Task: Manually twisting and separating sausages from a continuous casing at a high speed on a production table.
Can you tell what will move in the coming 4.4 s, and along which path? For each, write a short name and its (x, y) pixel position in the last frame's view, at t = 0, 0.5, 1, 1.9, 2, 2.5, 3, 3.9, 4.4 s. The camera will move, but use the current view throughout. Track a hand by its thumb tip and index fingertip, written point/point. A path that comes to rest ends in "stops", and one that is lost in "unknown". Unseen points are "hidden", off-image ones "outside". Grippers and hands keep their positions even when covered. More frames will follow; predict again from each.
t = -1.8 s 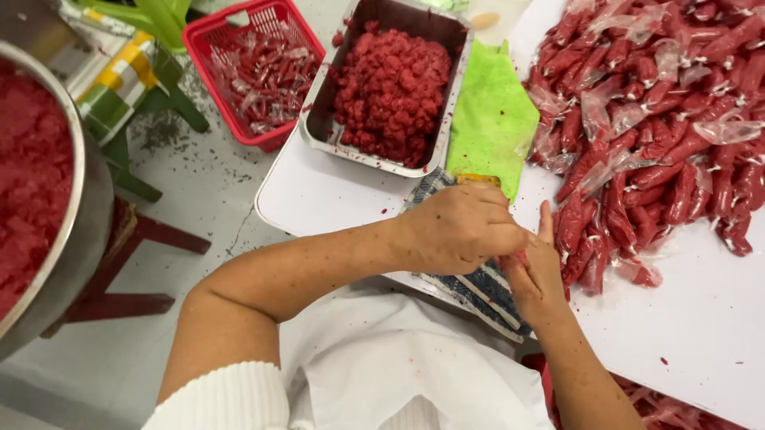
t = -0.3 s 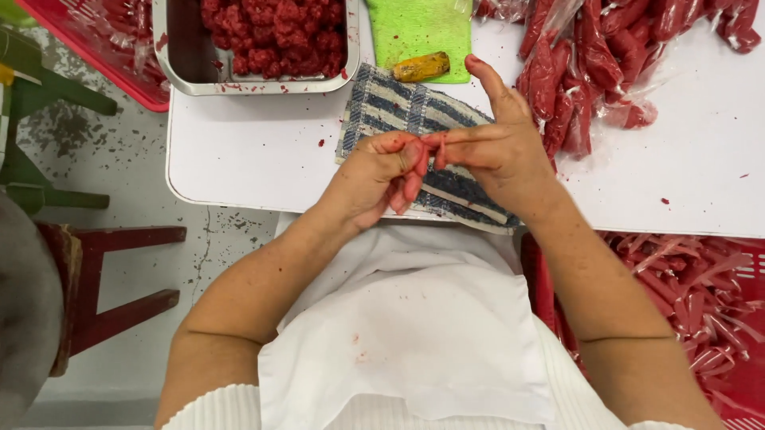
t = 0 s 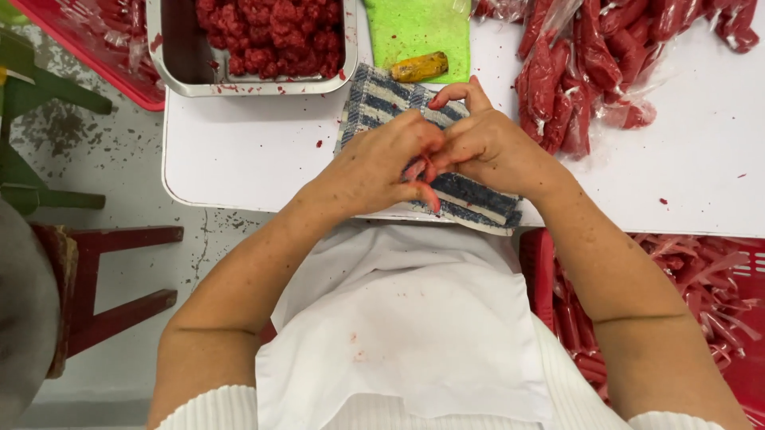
red sausage in clear casing: (428, 161) (430, 141) (426, 171) hidden hidden hidden hidden hidden hidden
red sausage in clear casing: hidden hidden hidden (515, 127) (498, 128) (426, 155) (365, 198) (318, 206) (422, 156)
left hand: (445, 209)/(431, 154) (428, 175)/(407, 142) (433, 180)/(434, 174) (519, 127)/(515, 133) (501, 148)/(492, 147) (449, 165)/(414, 171) (362, 224)/(398, 177) (332, 160)/(348, 185) (435, 116)/(444, 139)
right hand: (436, 168)/(429, 173) (422, 144)/(438, 118) (426, 143)/(410, 130) (590, 82)/(547, 45) (590, 69)/(565, 60) (464, 134)/(461, 151) (401, 155)/(423, 169) (328, 143)/(306, 127) (436, 138)/(425, 158)

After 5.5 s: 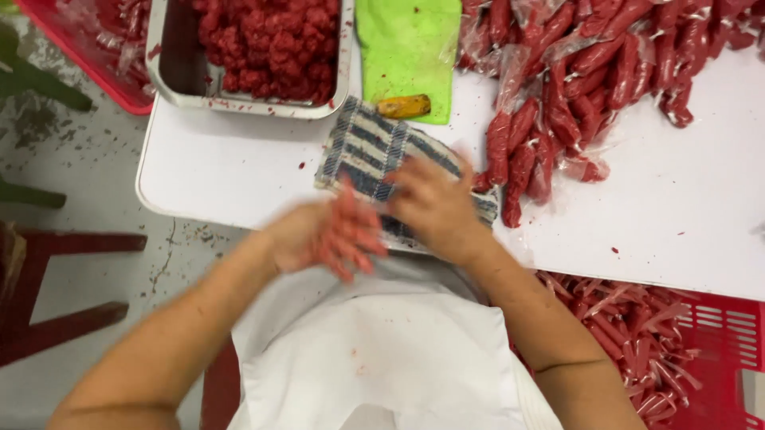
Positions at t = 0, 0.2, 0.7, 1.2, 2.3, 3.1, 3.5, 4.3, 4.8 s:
red sausage in clear casing: (404, 197) (405, 191) (400, 239) (403, 164) (406, 185) (583, 325) hidden hidden hidden
red sausage in clear casing: (497, 146) (497, 146) (497, 146) (497, 146) (497, 146) (497, 146) (497, 146) (444, 145) (428, 166)
left hand: (347, 197)/(378, 225) (364, 234)/(371, 248) (404, 221)/(412, 213) (417, 182)/(419, 201) (399, 195)/(387, 153) (453, 185)/(475, 153) (423, 176)/(416, 174) (427, 156)/(432, 112) (436, 190)/(434, 142)
right hand: (384, 210)/(397, 208) (369, 235)/(373, 227) (439, 229)/(438, 232) (431, 183)/(428, 197) (398, 183)/(437, 147) (558, 298)/(538, 286) (515, 205)/(520, 188) (491, 105)/(477, 109) (479, 145)/(467, 149)

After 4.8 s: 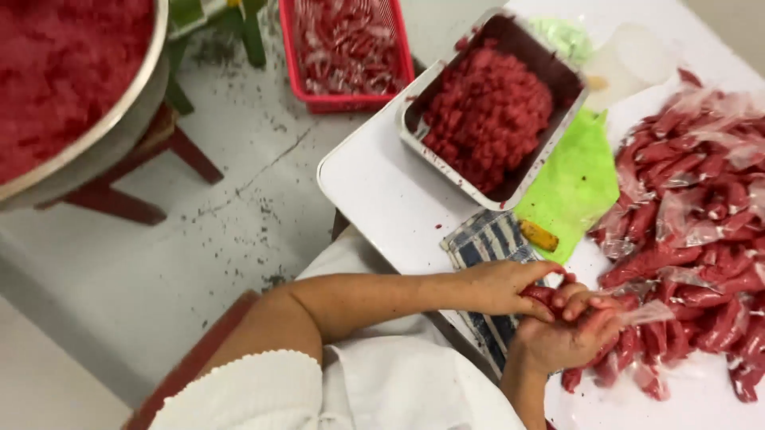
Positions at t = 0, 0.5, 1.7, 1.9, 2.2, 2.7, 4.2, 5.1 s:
red sausage in clear casing: (544, 297) (540, 303) (500, 309) (468, 309) (376, 284) (517, 288) (536, 342) (566, 294)
left hand: (553, 324)/(563, 284) (553, 329)/(525, 311) (505, 335)/(486, 321) (474, 325)/(434, 316) (382, 301)/(369, 301) (510, 299)/(506, 285) (464, 345)/(462, 356) (542, 317)/(534, 330)
right hand: (615, 315)/(601, 311) (553, 327)/(555, 301) (529, 316)/(531, 301) (543, 332)/(575, 299) outside/(750, 155) (560, 272)/(525, 284) (528, 373)/(512, 373) (568, 333)/(554, 329)

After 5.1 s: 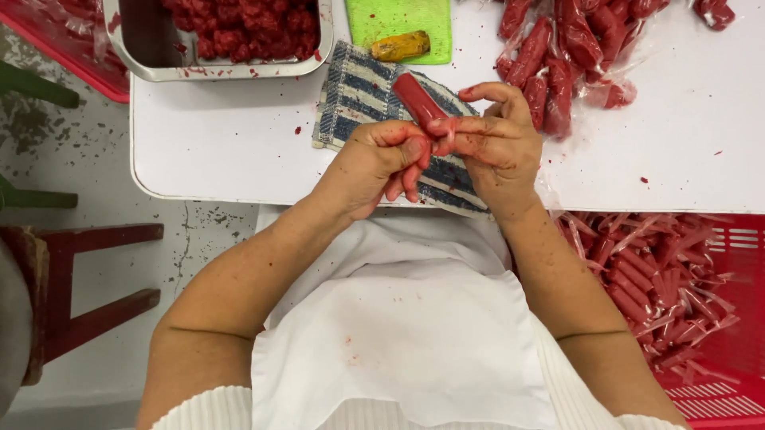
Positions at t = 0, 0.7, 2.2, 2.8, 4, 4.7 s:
red sausage in clear casing: (420, 103) (430, 130) (413, 135) (733, 269) hidden hidden
red sausage in clear casing: (535, 102) (535, 102) (535, 102) (535, 102) (453, 135) (400, 155)
left hand: (426, 141)/(428, 159) (441, 175)/(422, 130) (430, 110)/(433, 116) (452, 106)/(471, 89) (454, 148)/(435, 154) (409, 166)/(380, 172)
right hand: (444, 142)/(435, 148) (439, 150)/(422, 142) (413, 123)/(402, 134) (717, 248)/(721, 236) (507, 109)/(517, 36) (416, 133)/(430, 148)

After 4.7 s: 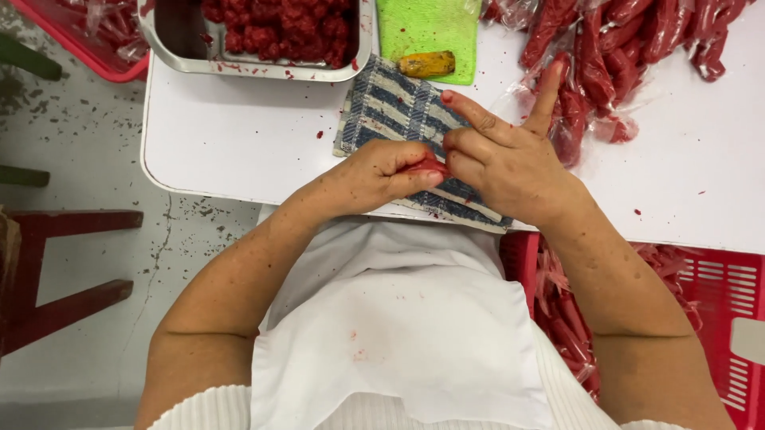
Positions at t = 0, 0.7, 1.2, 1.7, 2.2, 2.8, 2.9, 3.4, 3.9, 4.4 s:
red sausage in clear casing: (424, 166) (293, 218) (354, 175) (453, 115) (452, 145) (416, 162) (415, 196) (433, 127) (440, 158) (442, 154)
left hand: (439, 179)/(408, 182) (327, 233)/(296, 240) (386, 158)/(370, 167) (475, 102)/(493, 99) (470, 116)/(482, 122) (393, 211)/(395, 221) (397, 218)/(398, 216) (449, 158)/(448, 174) (451, 212)/(436, 158) (446, 160)/(433, 122)
right hand: (448, 148)/(458, 164) outside (373, 96)/(360, 107) (459, 103)/(442, 96) (468, 142)/(452, 166) (409, 205)/(406, 205) (432, 222)/(421, 228) (456, 138)/(458, 137) (453, 169)/(441, 177) (435, 153)/(461, 126)

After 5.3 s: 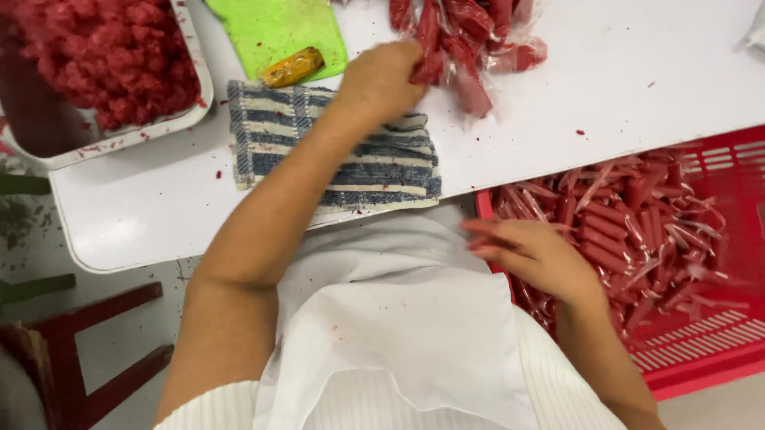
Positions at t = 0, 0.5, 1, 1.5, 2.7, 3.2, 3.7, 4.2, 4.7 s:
red sausage in clear casing: (426, 69) (291, 190) (259, 211) (240, 194) (46, 300) (83, 244) (217, 170) (298, 156) (279, 207)
left hand: (424, 86)/(415, 85) (340, 196)/(318, 203) (329, 201)/(301, 214) (307, 205)/(296, 190) (173, 282)/(202, 295) (203, 199)/(218, 223) (251, 112)/(268, 125) (164, 160)/(188, 158) (308, 241)/(312, 250)
right hand: (481, 248)/(471, 235) (437, 45)/(414, 54) (326, 175)/(331, 172) (287, 178)/(282, 167) outside/(120, 29) (177, 168)/(154, 147) (312, 157)/(283, 112) (328, 132)/(334, 150) (337, 236)/(327, 248)

